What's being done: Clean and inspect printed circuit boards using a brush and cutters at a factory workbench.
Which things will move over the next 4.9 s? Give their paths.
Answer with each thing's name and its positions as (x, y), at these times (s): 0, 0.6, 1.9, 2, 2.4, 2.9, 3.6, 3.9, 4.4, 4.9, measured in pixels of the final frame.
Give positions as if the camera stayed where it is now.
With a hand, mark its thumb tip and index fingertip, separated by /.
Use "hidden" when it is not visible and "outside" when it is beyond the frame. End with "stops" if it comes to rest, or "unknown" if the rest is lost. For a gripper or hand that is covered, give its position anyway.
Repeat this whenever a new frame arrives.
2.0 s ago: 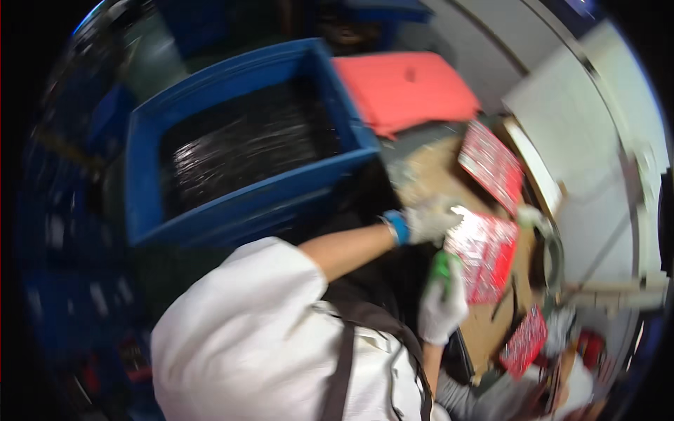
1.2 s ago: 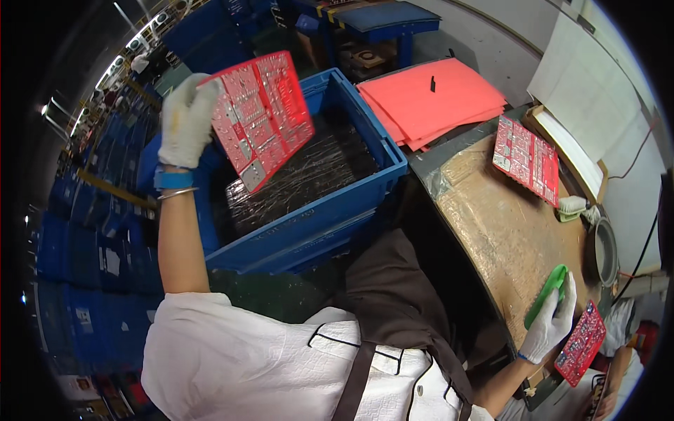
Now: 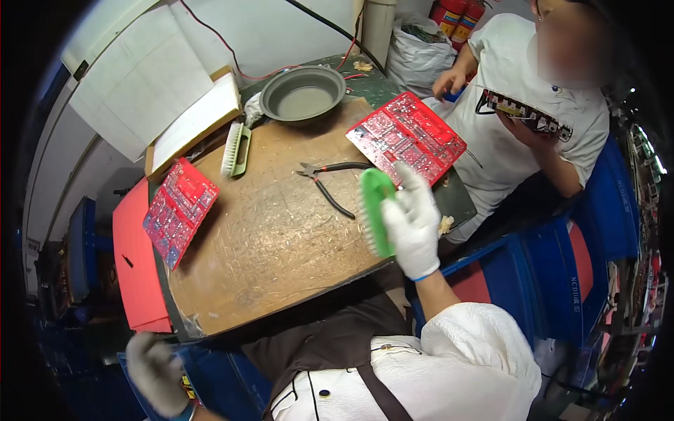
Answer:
red circuit board with wire leads: (406, 140) (412, 151) (196, 273) (206, 256) (226, 261) (257, 263) (255, 265) (261, 269) (256, 274) (269, 266)
green scrub brush: (376, 213) (459, 202) (232, 326) (232, 326) (232, 326) (297, 169) (223, 228) (276, 237) (268, 232) (219, 235)
left hand: (133, 345)/(145, 341) (358, 151)/(355, 137) (181, 281)/(184, 265) (190, 287)/(192, 267) (196, 268)/(203, 253) (193, 267)/(200, 255) (209, 261)/(207, 252) (216, 261)/(216, 252) (211, 260)/(212, 253) (217, 266)/(216, 257)
right hand: (389, 206)/(390, 178) (455, 177)/(439, 170) (235, 285)/(237, 281) (238, 258)/(240, 255) (242, 255)/(225, 250) (295, 139)/(292, 127) (263, 181)/(264, 170) (311, 212)/(309, 192) (301, 193)/(300, 175) (273, 194)/(269, 170)

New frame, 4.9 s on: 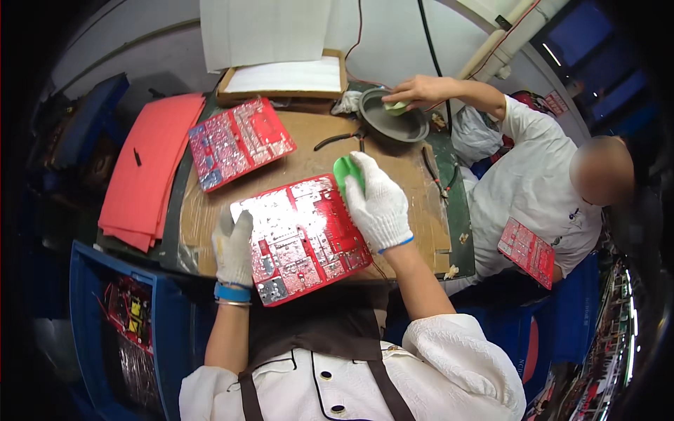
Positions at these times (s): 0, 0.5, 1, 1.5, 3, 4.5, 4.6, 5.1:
red circuit board with wire leads: (302, 238) (283, 230) (280, 227) (280, 226) (315, 231) (319, 226) (313, 229) (317, 233)
green scrub brush: (349, 183) (383, 199) (422, 230) (421, 234) (393, 116) (357, 192) (354, 195) (388, 213)
left hand: (244, 214)/(243, 205) (226, 216)/(235, 206) (226, 209)/(231, 199) (225, 208)/(233, 202) (262, 226)/(264, 224) (278, 238)/(282, 242) (273, 243)/(277, 246) (276, 246)/(277, 248)
right hand: (347, 178)/(353, 157) (327, 210)/(336, 186) (322, 209)/(331, 188) (323, 209)/(332, 190) (394, 110)/(397, 102) (368, 166)/(367, 156) (367, 170)/(367, 157) (395, 193)/(391, 180)

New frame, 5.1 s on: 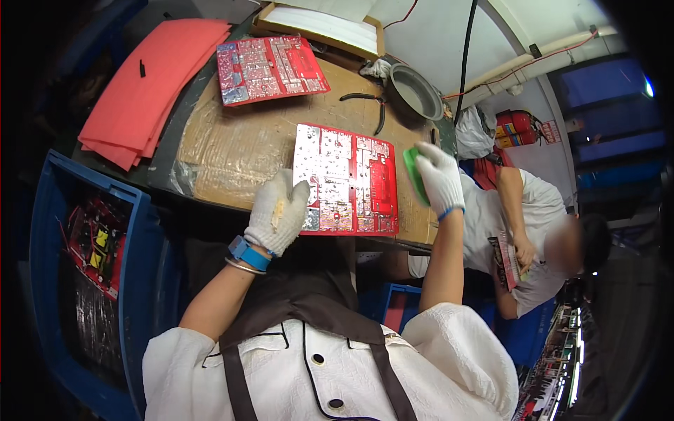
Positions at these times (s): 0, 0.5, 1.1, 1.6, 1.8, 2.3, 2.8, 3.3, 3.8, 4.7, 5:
red circuit board with wire leads: (345, 180) (349, 184) (348, 183) (347, 183) (346, 183) (340, 170) (343, 165) (335, 161) (335, 165) (331, 160) (327, 157)
green scrub brush: (417, 175) (403, 166) (403, 187) (403, 220) (401, 204) (430, 92) (423, 92) (323, 180) (327, 162) (344, 170) (335, 175)
left hand: (300, 185)/(296, 189) (302, 186)/(297, 186) (302, 187)/(296, 190) (300, 188)/(295, 191) (300, 185)/(297, 185) (294, 179)/(289, 185) (300, 175)/(296, 174) (305, 219)/(306, 197) (306, 218)/(306, 193) (303, 214)/(306, 190) (302, 213)/(305, 198)
right hand: (417, 160)/(413, 148) (405, 149)/(402, 139) (401, 172)/(392, 160) (406, 215)/(399, 204) (404, 196)/(399, 185) (431, 79)/(431, 72) (422, 92)/(422, 84) (323, 179)/(316, 164) (328, 159)/(320, 139) (342, 168)/(325, 154) (339, 175)/(319, 164)

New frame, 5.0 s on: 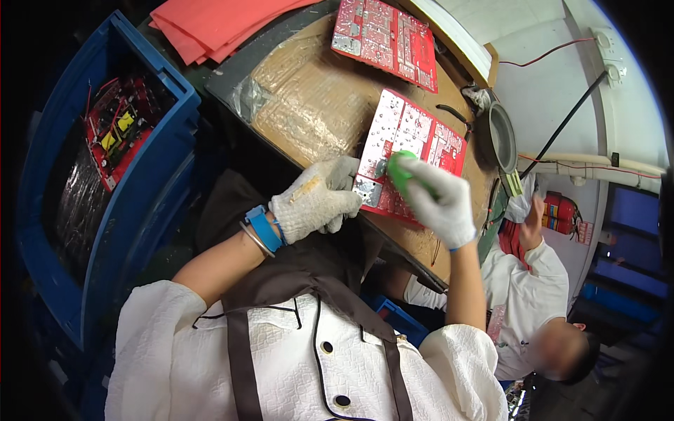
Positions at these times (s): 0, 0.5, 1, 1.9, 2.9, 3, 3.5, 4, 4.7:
green scrub brush: (406, 179) (413, 171) (411, 159) (404, 177) (413, 146) (414, 145) (405, 169) (436, 126) (424, 116)
right hand: (410, 181)/(397, 160) (415, 169)/(403, 148) (410, 158)/(401, 135) (408, 178)/(400, 157) (413, 140)/(406, 123) (417, 136)/(406, 117) (409, 164)/(396, 147) (402, 141)/(457, 112) (411, 135)/(448, 106)

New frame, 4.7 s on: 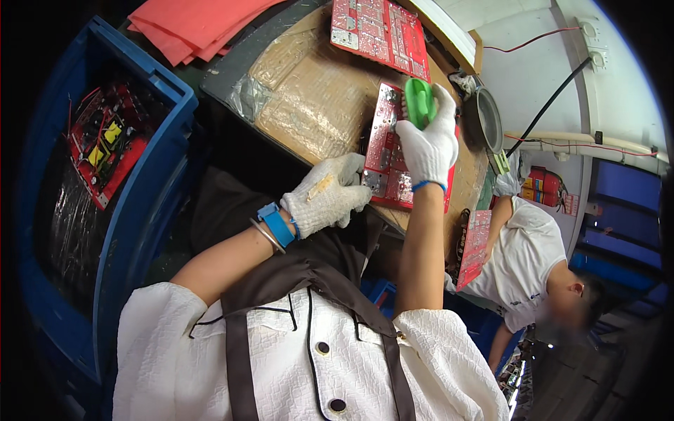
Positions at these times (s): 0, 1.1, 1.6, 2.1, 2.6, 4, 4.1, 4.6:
green scrub brush: (418, 105) (485, 121) (367, 154) (379, 163) (416, 142) (419, 118) (381, 96) (447, 126)
right hand: (406, 124)/(440, 94) (485, 119)/(490, 111) (388, 153)/(396, 131) (387, 148)/(391, 129) (409, 132)/(412, 117) (417, 102)/(419, 93) (391, 90)/(391, 78) (442, 104)/(442, 97)

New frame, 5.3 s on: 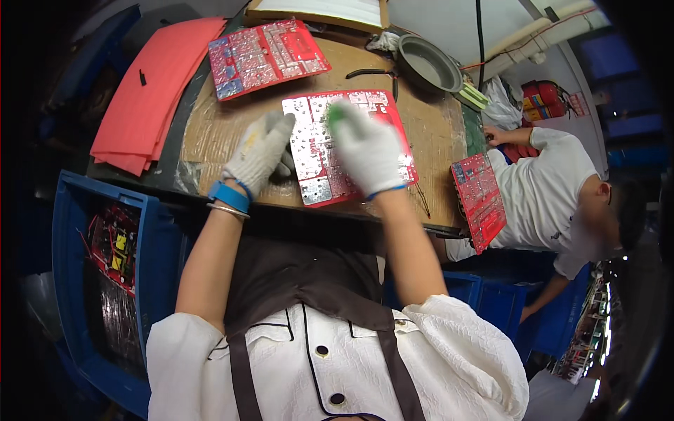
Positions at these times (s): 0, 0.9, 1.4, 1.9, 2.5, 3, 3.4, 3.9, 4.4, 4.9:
green scrub brush: (339, 124) (341, 158) (439, 62) (440, 61) (342, 169) (349, 188) (357, 153) (360, 131) (380, 151) (308, 212)
right hand: (350, 125)/(346, 111) (356, 147)/(356, 131) (438, 51)/(449, 49) (438, 60)/(439, 50) (352, 166)/(351, 144) (360, 175)/(359, 153) (366, 155)/(365, 136) (360, 129)/(359, 113) (370, 147)/(371, 126) (321, 221)/(312, 201)

